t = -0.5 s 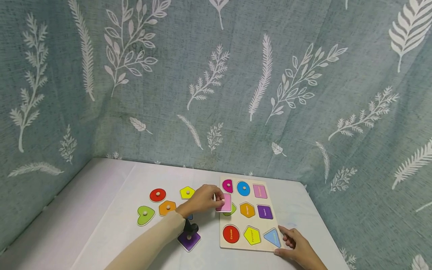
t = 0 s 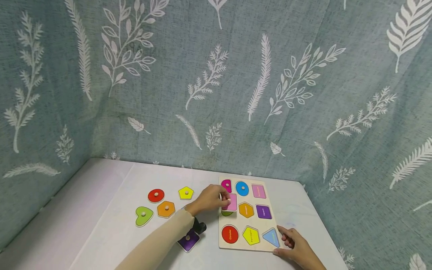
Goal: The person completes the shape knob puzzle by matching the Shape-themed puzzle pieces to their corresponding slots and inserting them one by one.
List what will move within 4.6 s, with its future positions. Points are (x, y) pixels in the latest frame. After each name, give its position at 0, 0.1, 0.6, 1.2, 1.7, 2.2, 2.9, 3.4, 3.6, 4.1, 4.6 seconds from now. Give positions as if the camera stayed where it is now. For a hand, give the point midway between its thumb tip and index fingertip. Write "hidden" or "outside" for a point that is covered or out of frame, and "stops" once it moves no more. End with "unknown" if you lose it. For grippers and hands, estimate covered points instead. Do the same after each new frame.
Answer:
pink rectangular knob puzzle piece: (229, 202) (232, 202) (242, 201) (249, 204) (255, 199) (260, 195) (261, 191) stops
left hand: (224, 201) (225, 201) (235, 200) (242, 203) (247, 198) (252, 194) (253, 190) stops

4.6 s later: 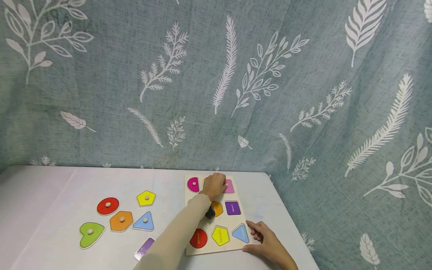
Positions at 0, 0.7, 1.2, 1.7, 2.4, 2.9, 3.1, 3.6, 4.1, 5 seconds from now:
green heart knob puzzle piece: (91, 233) (91, 233) (91, 233) (91, 233) (91, 233) (91, 233) (91, 233) (92, 236) (91, 235) (98, 226)
left hand: (221, 185) (216, 183) (198, 186) (172, 193) (131, 212) (104, 221) (97, 226) (88, 235) (84, 236) (90, 227)

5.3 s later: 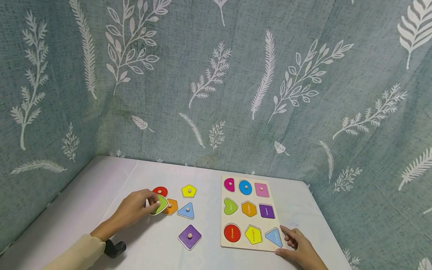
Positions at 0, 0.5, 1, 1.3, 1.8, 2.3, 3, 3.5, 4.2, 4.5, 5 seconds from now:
green heart knob puzzle piece: (159, 205) (171, 204) (185, 204) (192, 205) (203, 205) (213, 205) (224, 206) (230, 206) stops
left hand: (153, 204) (165, 202) (178, 203) (186, 204) (198, 205) (207, 204) (217, 205) (223, 204) (225, 205) (225, 205) (220, 203)

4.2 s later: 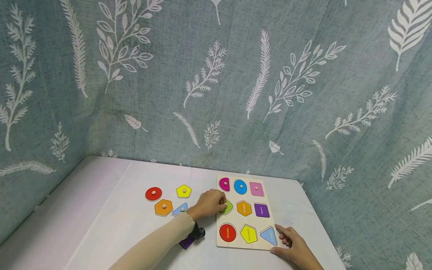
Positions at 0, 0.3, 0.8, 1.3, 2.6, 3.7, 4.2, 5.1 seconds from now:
left hand: (220, 205) (220, 205) (215, 203) (201, 198) (157, 207) (160, 208) (159, 207) (165, 203)

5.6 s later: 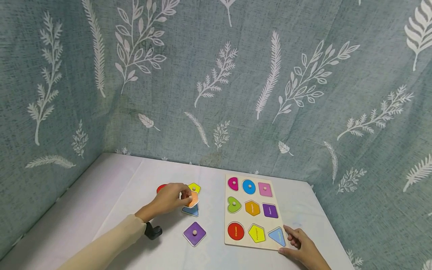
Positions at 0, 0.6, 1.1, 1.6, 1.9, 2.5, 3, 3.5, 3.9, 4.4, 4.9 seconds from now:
orange hexagon knob puzzle piece: (191, 199) (203, 199) (210, 198) (220, 201) (226, 203) (233, 205) (240, 206) (247, 207) (248, 207) (253, 208) (254, 207)
left hand: (184, 199) (197, 198) (204, 198) (214, 200) (220, 201) (227, 203) (234, 205) (240, 206) (241, 205) (246, 206) (248, 206)

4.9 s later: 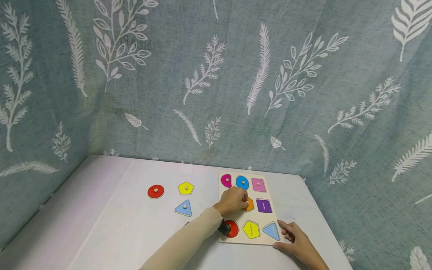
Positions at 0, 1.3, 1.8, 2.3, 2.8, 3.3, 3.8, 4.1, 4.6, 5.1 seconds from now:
purple square knob puzzle piece: (187, 236) (187, 236) (187, 236) (187, 236) (187, 236) (188, 236) (189, 236) (190, 235) (197, 223) (207, 215)
left hand: (242, 203) (220, 195) (202, 200) (190, 217) (183, 229) (183, 233) (183, 234) (183, 233) (190, 222) (201, 214)

